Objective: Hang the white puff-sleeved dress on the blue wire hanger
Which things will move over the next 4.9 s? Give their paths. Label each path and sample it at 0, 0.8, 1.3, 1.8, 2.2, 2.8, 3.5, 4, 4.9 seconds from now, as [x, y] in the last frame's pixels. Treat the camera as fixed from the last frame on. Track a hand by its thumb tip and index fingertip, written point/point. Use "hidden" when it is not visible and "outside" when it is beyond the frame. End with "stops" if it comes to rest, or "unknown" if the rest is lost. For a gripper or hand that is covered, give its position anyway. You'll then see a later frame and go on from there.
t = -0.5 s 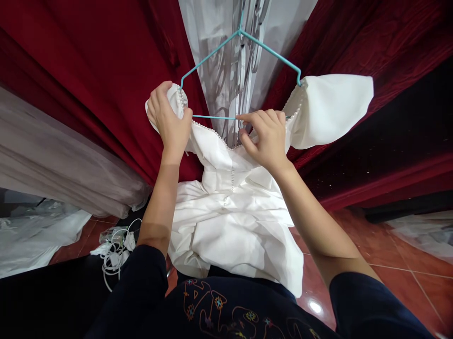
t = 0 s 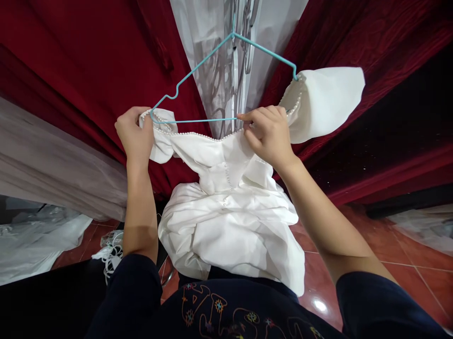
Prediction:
blue wire hanger: [235, 85] [228, 84] [226, 84] [228, 85] [244, 81] [246, 83] [247, 82] [243, 87] [246, 83]
left hand: [148, 112]/[151, 111] [207, 123]/[214, 125] [201, 123]/[211, 125] [200, 126]/[212, 125] [212, 126]/[224, 124] [164, 140]/[166, 135] [184, 97]/[180, 91] unknown
right hand: [249, 129]/[239, 122] [278, 108]/[282, 84] [278, 93]/[283, 83] [285, 93]/[281, 78] [261, 135]/[259, 113] [258, 120]/[250, 120] [258, 118]/[252, 120] [253, 119]/[248, 122] [262, 124]/[254, 118]

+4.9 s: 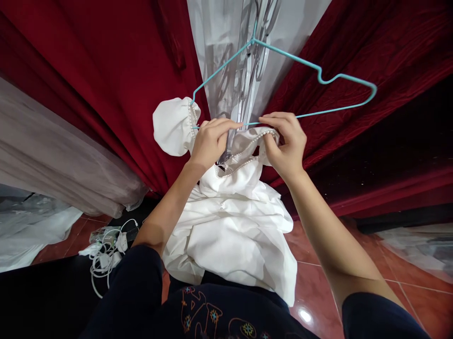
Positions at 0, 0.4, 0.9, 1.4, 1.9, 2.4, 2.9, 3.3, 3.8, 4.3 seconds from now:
blue wire hanger: [258, 89] [247, 91] [246, 91] [245, 90] [248, 90] [246, 90] [244, 90] [248, 90] [255, 88] [257, 89]
left hand: [223, 132]/[241, 131] [213, 132]/[232, 131] [216, 131]/[233, 132] [195, 119]/[198, 110] [147, 111]/[153, 109] [213, 130]/[223, 126] [212, 131]/[222, 130] [214, 131]/[224, 128] [216, 138]/[225, 131] [156, 115]/[151, 118]
right hand: [270, 131]/[262, 124] [359, 87]/[369, 87] [291, 93]/[290, 74] [239, 134]/[235, 127] [247, 134]/[240, 131] [240, 139]/[235, 129] [328, 93]/[320, 83] [344, 120]/[340, 115] [265, 127]/[256, 126] [266, 126]/[258, 125]

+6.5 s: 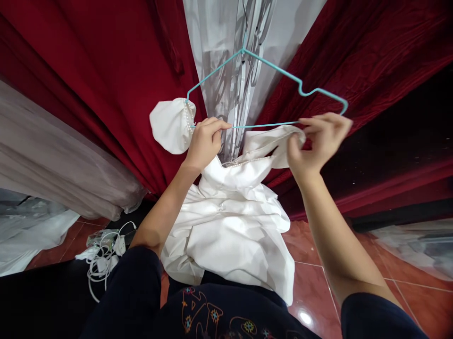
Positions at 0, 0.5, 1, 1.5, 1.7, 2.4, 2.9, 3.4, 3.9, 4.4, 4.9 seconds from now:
blue wire hanger: [245, 94] [240, 96] [242, 97] [246, 96] [247, 96] [240, 96] [241, 94] [241, 96] [250, 94] [253, 96] [255, 95]
left hand: [216, 132]/[232, 132] [213, 133]/[231, 132] [213, 133]/[229, 134] [194, 117]/[195, 101] [176, 102]/[183, 96] [180, 143]/[192, 140] [208, 133]/[221, 128] [206, 134]/[221, 124] [215, 139]/[230, 126] [171, 132]/[165, 131] [189, 84]/[175, 71]
right hand: [297, 135]/[302, 123] [330, 97]/[336, 90] [263, 105]/[255, 104] [243, 139]/[234, 129] [245, 138]/[233, 130] [242, 137]/[229, 129] [266, 128]/[263, 111] [348, 102]/[344, 95] [267, 131]/[258, 124] [266, 127]/[259, 129] [266, 129]/[259, 132]

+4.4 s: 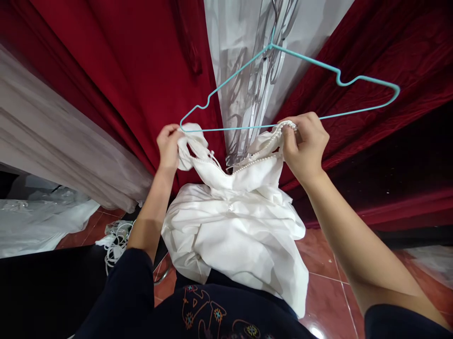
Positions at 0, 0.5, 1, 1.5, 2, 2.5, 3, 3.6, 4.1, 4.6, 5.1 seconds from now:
white puff-sleeved dress: [235, 207] [238, 205] [240, 206] [240, 201] [237, 203] [240, 203] [243, 205] [243, 205] [243, 203] [237, 200] [238, 207]
blue wire hanger: [273, 92] [276, 91] [272, 92] [261, 91] [263, 93] [266, 93] [264, 90] [263, 92] [262, 90] [257, 92] [271, 90]
left hand: [186, 130]/[180, 129] [206, 81]/[193, 68] [241, 131]/[254, 133] [230, 130]/[245, 132] [233, 131]/[246, 133] [212, 112]/[200, 94] [182, 129]/[186, 129] [225, 130]/[236, 126] [226, 132]/[236, 129] [215, 133]/[228, 131] [224, 136]/[238, 132]
right hand: [287, 125]/[277, 128] [286, 127]/[277, 130] [286, 132]/[277, 128] [396, 78]/[402, 71] [284, 113]/[277, 108] [260, 136]/[250, 128] [266, 128]/[251, 125] [262, 138]/[250, 129] [341, 98]/[342, 79] [372, 80]/[367, 77] [298, 142]/[288, 137]

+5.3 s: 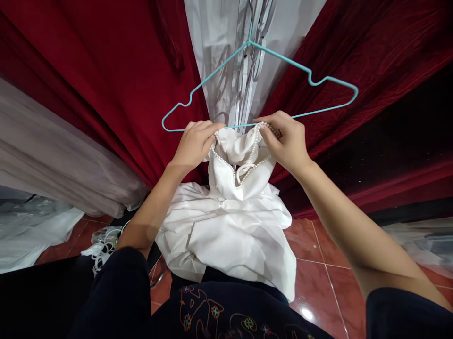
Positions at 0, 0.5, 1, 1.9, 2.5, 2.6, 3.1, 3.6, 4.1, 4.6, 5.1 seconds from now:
blue wire hanger: [252, 90] [253, 91] [252, 90] [249, 89] [250, 89] [252, 93] [240, 91] [241, 92] [246, 89] [246, 90] [243, 89]
left hand: [212, 136]/[226, 129] [179, 141]/[180, 139] [139, 98]/[144, 91] [158, 94]/[161, 79] [229, 119]/[239, 119] [234, 129]/[245, 129] [222, 129]/[237, 129] [222, 128]/[237, 129] [212, 122]/[221, 110] [149, 103]/[153, 100] [211, 129]/[222, 121]
right hand: [262, 127]/[254, 125] [261, 128]/[254, 127] [262, 128]/[254, 126] [255, 128]/[247, 127] [259, 127]/[252, 127] [259, 129]/[251, 127] [362, 109]/[376, 107] [321, 59]/[314, 51] [246, 135]/[239, 125] [252, 130]/[241, 124] [246, 136]/[235, 124]

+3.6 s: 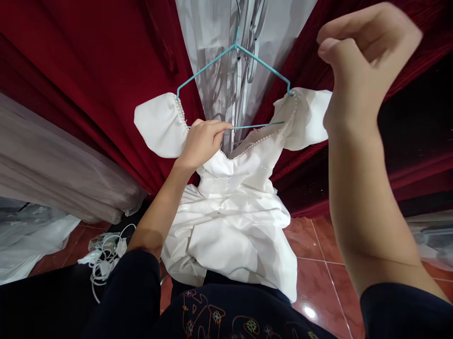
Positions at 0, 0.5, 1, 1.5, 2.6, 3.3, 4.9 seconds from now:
blue wire hanger: [235, 94] [240, 91] [240, 92] [237, 91] [240, 92] [248, 94] [239, 92]
left hand: [218, 130]/[233, 131] [208, 124]/[216, 113] [143, 107]/[148, 104] [207, 132]/[217, 124] [207, 131]/[219, 128] [182, 151]/[177, 146] [222, 132]/[237, 131]
right hand: [312, 60]/[305, 52] [242, 136]/[234, 126] [248, 132]/[237, 126] [243, 138]/[231, 126] [305, 128]/[302, 124] [261, 129]/[254, 124] [296, 116]/[295, 109]

